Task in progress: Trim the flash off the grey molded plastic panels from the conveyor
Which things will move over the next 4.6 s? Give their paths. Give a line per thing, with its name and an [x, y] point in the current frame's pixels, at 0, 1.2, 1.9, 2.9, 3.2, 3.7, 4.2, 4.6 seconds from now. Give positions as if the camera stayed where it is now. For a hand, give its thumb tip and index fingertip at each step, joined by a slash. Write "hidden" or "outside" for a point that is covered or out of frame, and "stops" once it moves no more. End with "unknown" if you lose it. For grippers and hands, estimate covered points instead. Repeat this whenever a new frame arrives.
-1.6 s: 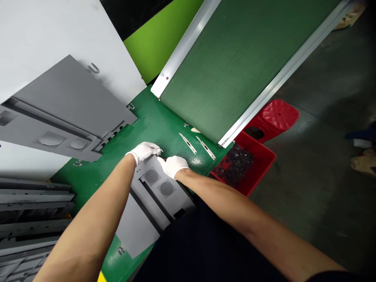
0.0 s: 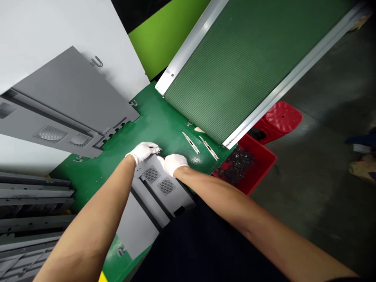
grey molded plastic panel: [144, 205] [144, 203] [149, 194] [146, 187] [152, 185] [156, 185] [153, 187] [153, 188]
red and black cutting pliers: [163, 157] [202, 175] [222, 191] [215, 180] [211, 179] [201, 174] [194, 177] [194, 178]
left hand: [161, 150]/[161, 150] [169, 147]/[170, 147] [177, 196]/[176, 186] [123, 176]/[120, 178] [187, 154]/[180, 158] [192, 157]/[183, 164] [188, 162]/[183, 167] [189, 163]/[185, 168]
right hand: [159, 158]/[167, 164] [199, 170]/[201, 184] [224, 185]/[223, 201] [215, 180]/[216, 192] [207, 179]/[212, 188] [198, 175]/[203, 180] [190, 179]/[198, 182] [190, 179]/[199, 184]

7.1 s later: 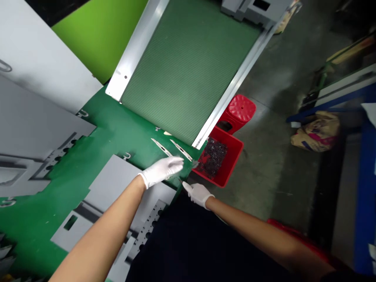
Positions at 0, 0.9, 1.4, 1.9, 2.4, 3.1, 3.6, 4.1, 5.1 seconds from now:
grey molded plastic panel: [115, 215] [118, 212] [114, 222] [116, 222] [117, 223] [117, 225] [120, 224] hidden hidden
red and black cutting pliers: [186, 184] [172, 179] [138, 172] [139, 172] [138, 170] [139, 170] [148, 166] [174, 174] [171, 169]
left hand: [178, 164]/[179, 161] [133, 153]/[130, 160] [126, 158]/[127, 163] [130, 159]/[130, 163] [130, 159]/[130, 164] [133, 160]/[132, 164] [128, 153]/[127, 158] unknown
right hand: [184, 184]/[188, 195] [168, 176]/[175, 189] [129, 173]/[143, 177] [130, 173]/[145, 177] [129, 174]/[145, 177] [128, 173]/[144, 176] [142, 165]/[154, 172] [173, 172]/[177, 185] [167, 172]/[177, 169]

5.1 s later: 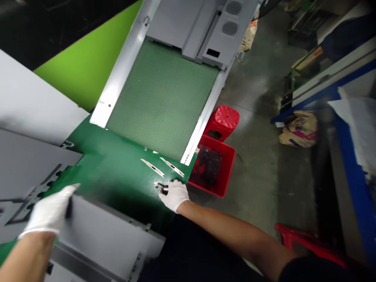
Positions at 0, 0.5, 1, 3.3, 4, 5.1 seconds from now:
red and black cutting pliers: [165, 189] [166, 199] stops
metal trimming knife: [172, 167] [166, 166] [36, 279] hidden hidden hidden
right hand: [159, 193]/[170, 188] [172, 171]/[172, 172] outside unknown

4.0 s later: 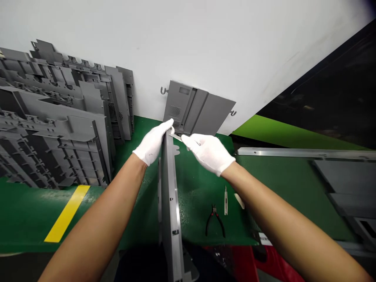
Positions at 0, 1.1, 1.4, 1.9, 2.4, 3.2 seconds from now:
grey molded plastic panel: [170, 204] [171, 203] [171, 204] [171, 201] [174, 198] [166, 161]
metal trimming knife: [182, 139] [178, 144] [178, 144] [201, 131] [201, 140] [192, 146]
left hand: [174, 121]/[172, 135] [172, 121]/[173, 136] [173, 121]/[173, 135] [176, 132]/[179, 133] [178, 148]/[178, 121] [176, 132]/[177, 133]
right hand: [184, 137]/[192, 154] [177, 143]/[191, 151] [177, 141]/[192, 151] [205, 128]/[204, 148] [203, 137]/[204, 156] [190, 141]/[201, 157]

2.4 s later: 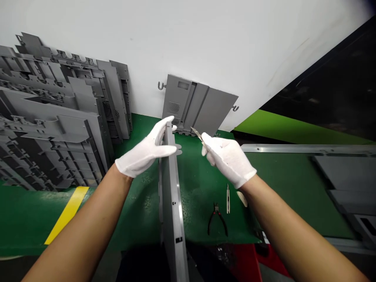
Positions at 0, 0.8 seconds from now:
grey molded plastic panel: [172, 204] [163, 163]
metal trimming knife: [201, 139] [189, 144]
left hand: [176, 149]/[176, 119] [173, 131]/[176, 132]
right hand: [203, 136]/[205, 156] [189, 141]/[202, 158]

